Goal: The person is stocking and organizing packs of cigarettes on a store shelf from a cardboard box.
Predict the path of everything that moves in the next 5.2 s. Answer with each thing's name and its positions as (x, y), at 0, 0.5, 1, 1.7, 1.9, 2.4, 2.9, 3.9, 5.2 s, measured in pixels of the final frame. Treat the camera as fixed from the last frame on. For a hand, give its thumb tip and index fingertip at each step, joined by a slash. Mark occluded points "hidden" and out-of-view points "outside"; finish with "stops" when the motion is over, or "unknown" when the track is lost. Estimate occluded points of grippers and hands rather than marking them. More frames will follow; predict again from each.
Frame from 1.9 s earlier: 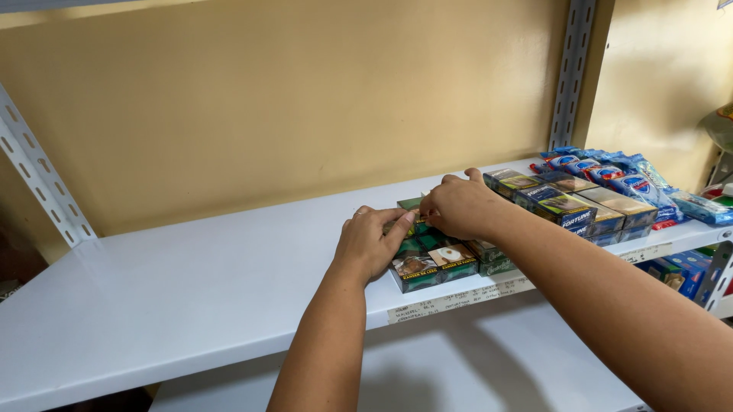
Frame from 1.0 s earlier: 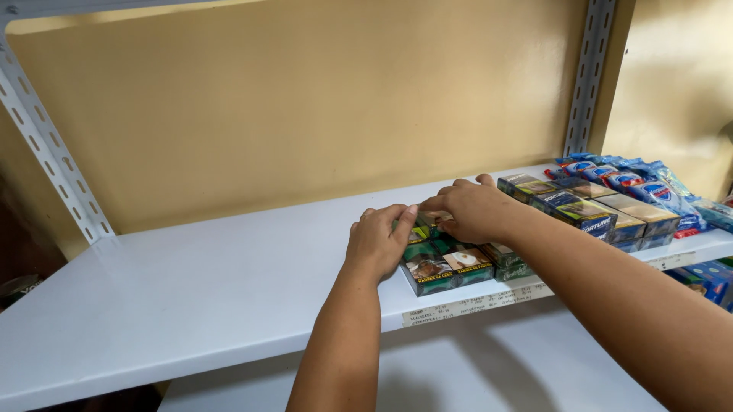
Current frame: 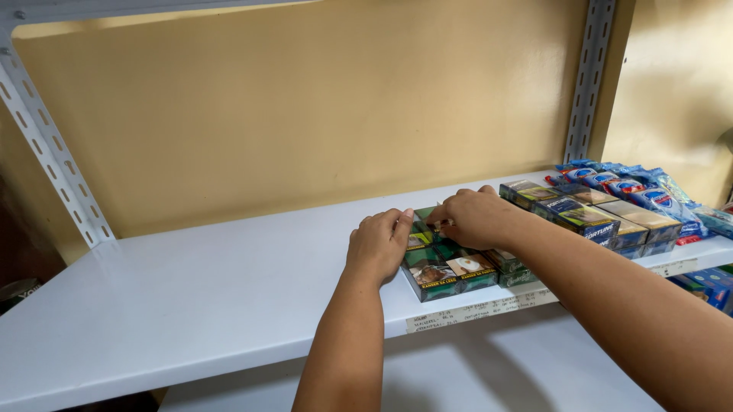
left hand: (409, 209)/(404, 225) (408, 208)/(402, 221) (390, 198)/(388, 198) outside outside outside outside outside outside
right hand: (446, 235)/(429, 227) (442, 232)/(429, 216) (529, 226)/(510, 189) outside outside outside outside outside outside

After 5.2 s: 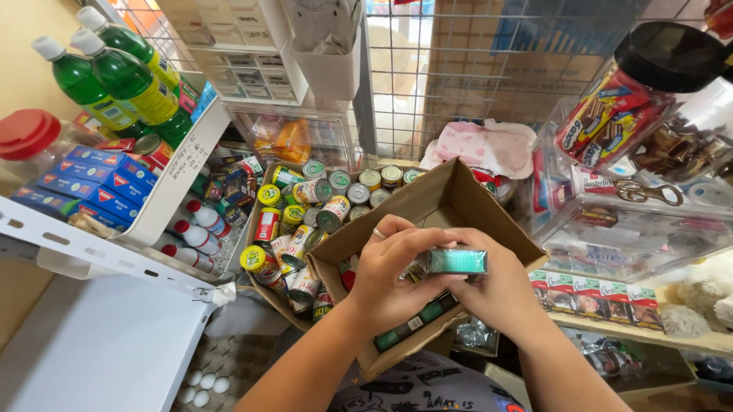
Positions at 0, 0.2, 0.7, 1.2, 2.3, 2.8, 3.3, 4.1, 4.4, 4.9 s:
green cigarette pack: (455, 261) (441, 233) (446, 255) (443, 251) outside outside hidden hidden hidden hidden
left hand: (459, 279)/(448, 236) (451, 245)/(441, 210) (431, 221)/(445, 231) (413, 219)/(429, 234) outside outside unknown
right hand: (446, 281)/(445, 237) (447, 272)/(458, 206) (461, 269)/(446, 232) (450, 264)/(439, 229) outside outside unknown

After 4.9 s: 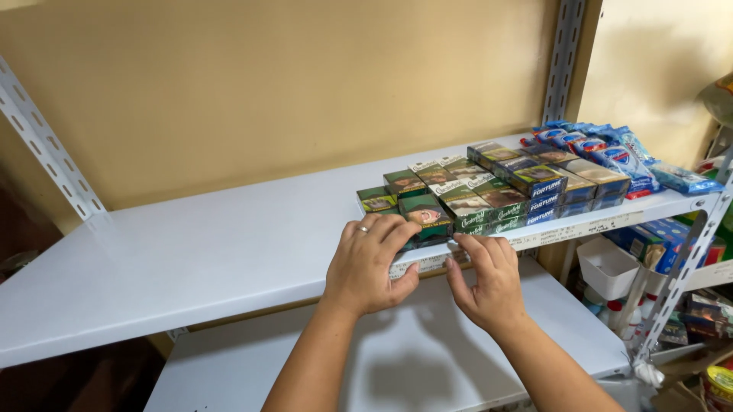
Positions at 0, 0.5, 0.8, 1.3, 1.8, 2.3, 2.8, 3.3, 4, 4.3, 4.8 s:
left hand: (415, 268)/(416, 227) (414, 266)/(417, 222) (414, 264)/(417, 221) (414, 262)/(414, 221) (415, 263)/(414, 222) (350, 176)/(343, 165) (391, 150)/(385, 151) (390, 153)/(385, 157) (393, 156)/(389, 169) (392, 157)/(389, 169) (382, 144)/(376, 140)
right hand: (450, 261)/(457, 236) (442, 260)/(443, 226) (441, 260)/(442, 226) (442, 260)/(440, 227) (444, 261)/(444, 228) (447, 258)/(451, 245) stops

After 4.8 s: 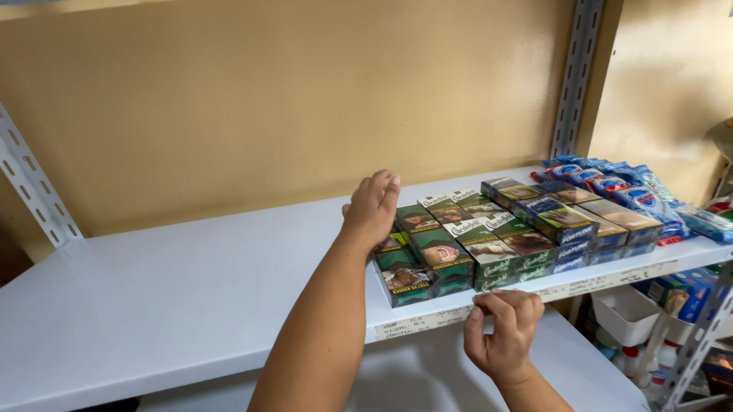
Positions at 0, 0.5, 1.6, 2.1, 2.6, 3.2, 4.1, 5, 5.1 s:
left hand: (397, 179)/(388, 173) (490, 198)/(494, 175) outside outside outside outside outside outside outside
right hand: (478, 306)/(479, 298) (514, 343)/(512, 315) outside outside outside outside outside outside outside

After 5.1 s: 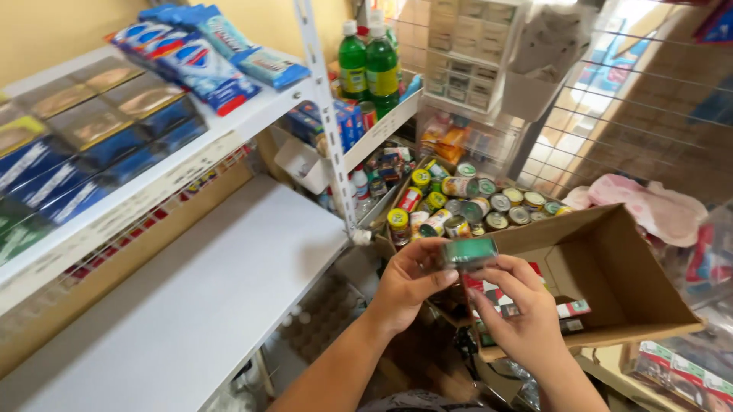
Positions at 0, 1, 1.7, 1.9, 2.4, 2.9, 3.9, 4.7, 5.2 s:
green cigarette pack: (467, 253) (192, 341) outside outside outside outside outside outside outside
left hand: (450, 277)/(451, 246) (134, 349)/(178, 310) outside outside outside outside outside outside outside
right hand: (475, 296)/(477, 274) (228, 355)/(215, 318) outside outside outside outside outside outside outside

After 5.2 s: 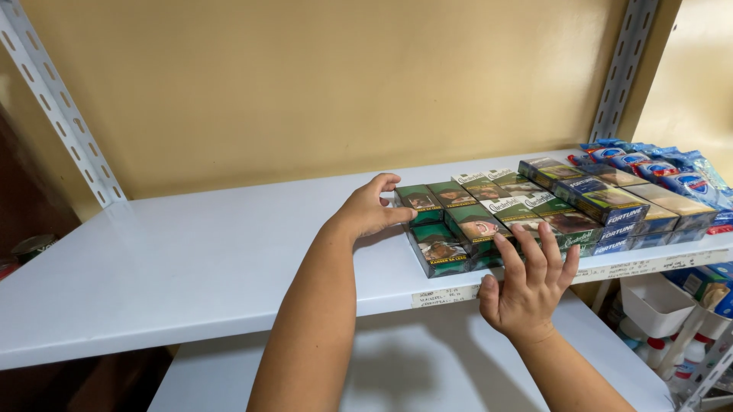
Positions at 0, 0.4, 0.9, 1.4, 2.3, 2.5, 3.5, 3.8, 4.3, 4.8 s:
left hand: (416, 217)/(398, 181) (416, 219)/(397, 182) (422, 212)/(394, 176) (420, 193)/(392, 174) (561, 326)/(526, 251) outside outside outside outside outside
right hand: (489, 272)/(500, 235) (488, 273)/(497, 235) (488, 272)/(498, 235) (487, 272)/(497, 235) outside outside outside outside outside outside

